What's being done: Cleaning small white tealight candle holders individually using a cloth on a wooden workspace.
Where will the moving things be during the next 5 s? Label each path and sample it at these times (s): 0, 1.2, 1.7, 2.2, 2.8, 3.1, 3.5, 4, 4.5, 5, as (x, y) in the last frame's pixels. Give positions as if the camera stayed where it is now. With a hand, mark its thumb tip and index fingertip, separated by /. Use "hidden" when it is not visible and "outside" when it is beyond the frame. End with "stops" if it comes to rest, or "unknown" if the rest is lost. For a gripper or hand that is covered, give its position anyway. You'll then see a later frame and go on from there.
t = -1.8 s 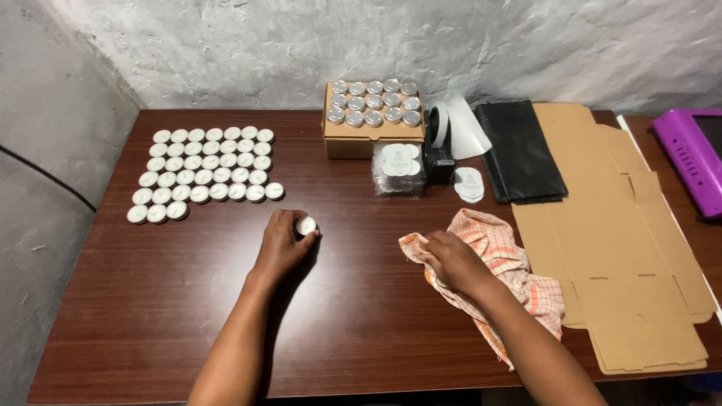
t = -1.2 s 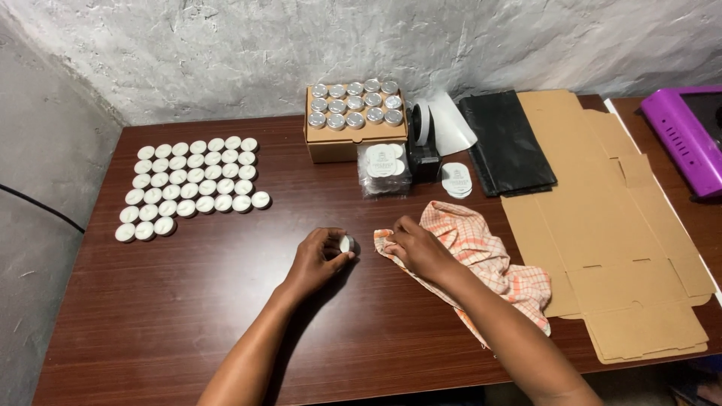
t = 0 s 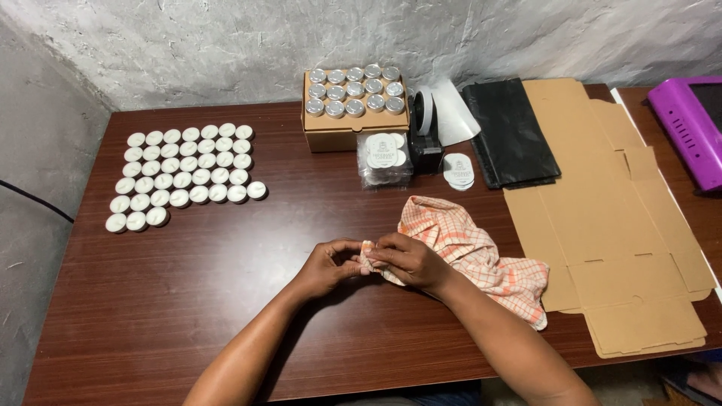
left hand: (373, 274)/(372, 248) (365, 260)/(364, 228) (363, 254)/(362, 231) (363, 256)/(363, 234) (365, 257)/(365, 233) (363, 255)/(364, 231) (364, 257)/(363, 231) (364, 256)/(362, 231) (364, 255)/(363, 232) (366, 265)/(363, 229)

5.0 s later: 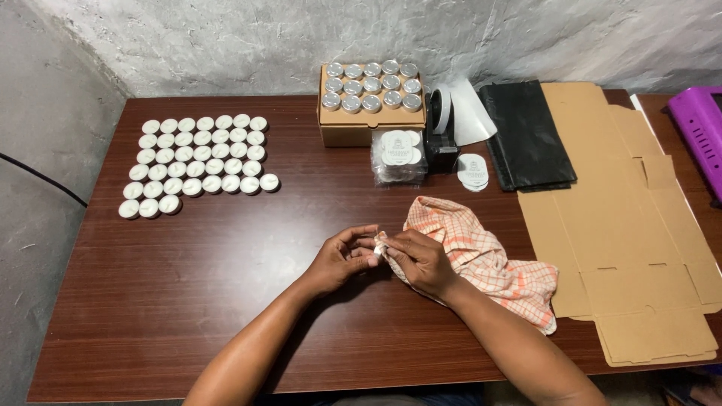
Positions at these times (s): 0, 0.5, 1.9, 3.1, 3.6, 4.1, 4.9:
white tealight candle: (379, 247) (378, 247) (375, 249) (372, 239) (377, 242) (381, 252) (371, 230)
orange and white checked cloth: (475, 257) (476, 258) (471, 258) (471, 260) (471, 260) (472, 259) (489, 260)
left hand: (378, 263)/(376, 226) (375, 254)/(380, 229) (382, 263)/(377, 227) (376, 246)/(370, 226) (378, 247)/(372, 228) (385, 255)/(387, 236) (374, 240)/(360, 216)
right hand: (389, 249)/(382, 241) (387, 250)/(384, 239) (383, 257)/(377, 248) (384, 251)/(382, 244) (383, 255)/(382, 250) (387, 252)/(381, 244) (406, 233)/(407, 232)

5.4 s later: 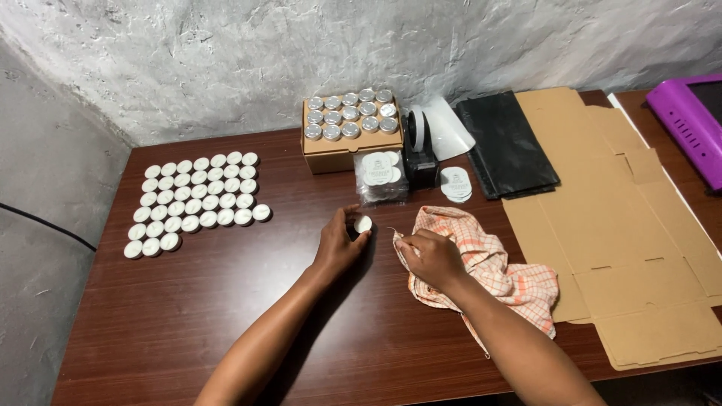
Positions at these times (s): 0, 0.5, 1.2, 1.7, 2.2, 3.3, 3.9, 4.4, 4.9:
white tealight candle: (170, 241) (170, 241) (170, 241) (170, 241) (170, 241) (179, 244) (203, 248) (256, 242) (300, 244)
orange and white checked cloth: (481, 267) (481, 267) (473, 264) (467, 259) (456, 242) (461, 249) (468, 257) (473, 264) (476, 263)
left hand: (368, 232)/(357, 206) (367, 234)/(356, 208) (309, 248)/(301, 229) (240, 234)/(232, 227) (186, 237)/(157, 234) (192, 245)/(175, 242) (215, 249)/(201, 241) (269, 250)/(256, 233) (307, 252)/(299, 234)

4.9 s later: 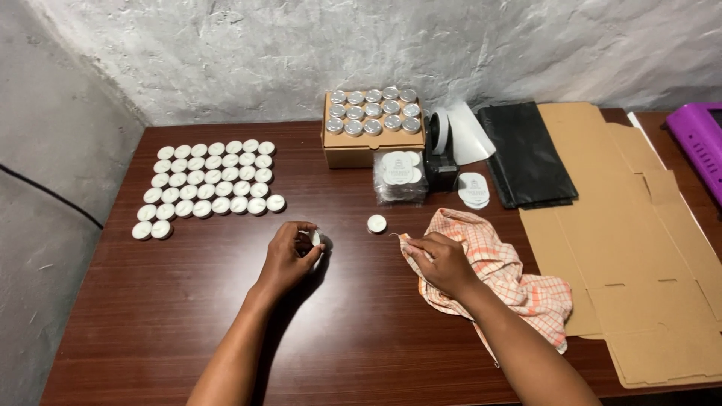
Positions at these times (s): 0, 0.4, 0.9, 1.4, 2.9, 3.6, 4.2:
white tealight candle: (316, 239) (348, 248) (371, 252) (376, 263) stops
orange and white checked cloth: (492, 272) (492, 272) (490, 272) (481, 273) stops
left hand: (320, 248)/(313, 229) (350, 258)/(343, 239) (372, 263)/(366, 243) (380, 272)/(376, 250) (380, 276)/(380, 251) (377, 269)/(372, 245) (382, 274)/(377, 249)
right hand: (407, 249)/(407, 244) (407, 249)/(406, 244) (404, 250)/(404, 245) (387, 269)/(382, 262) (391, 265)/(386, 258) (386, 271)/(380, 265) (390, 266)/(385, 263)

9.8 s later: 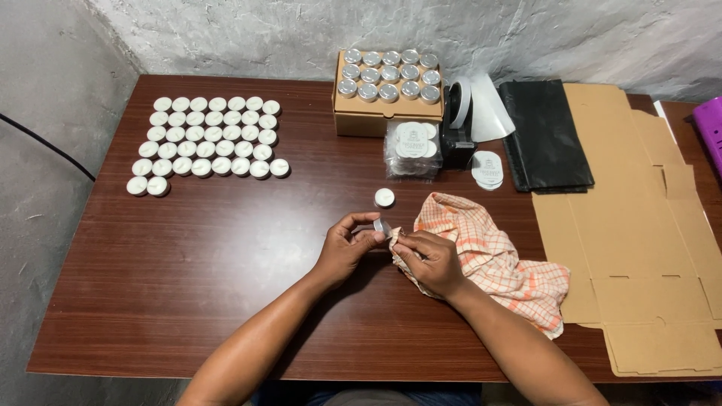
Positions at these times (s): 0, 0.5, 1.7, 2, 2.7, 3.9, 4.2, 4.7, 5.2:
white tealight candle: (381, 228) (389, 234) (390, 240) (395, 239) (367, 205) (354, 197) stops
orange and white checked cloth: (489, 257) (489, 257) (488, 258) (486, 260) (489, 262) (484, 257) (475, 250) (467, 240) (464, 233)
left hand: (383, 237)/(379, 216) (388, 240)/(386, 219) (389, 254)/(388, 211) (396, 248)/(396, 225) (371, 216)/(357, 187) (356, 210)/(347, 182) (291, 187)/(284, 172) (173, 185)/(143, 175) (173, 189)/(151, 176)
right hand: (393, 247)/(392, 238) (394, 248)/(391, 240) (401, 241)/(397, 229) (406, 236)/(399, 231) (400, 244)/(397, 242) (396, 246)/(394, 242) (400, 247)/(398, 246) stops

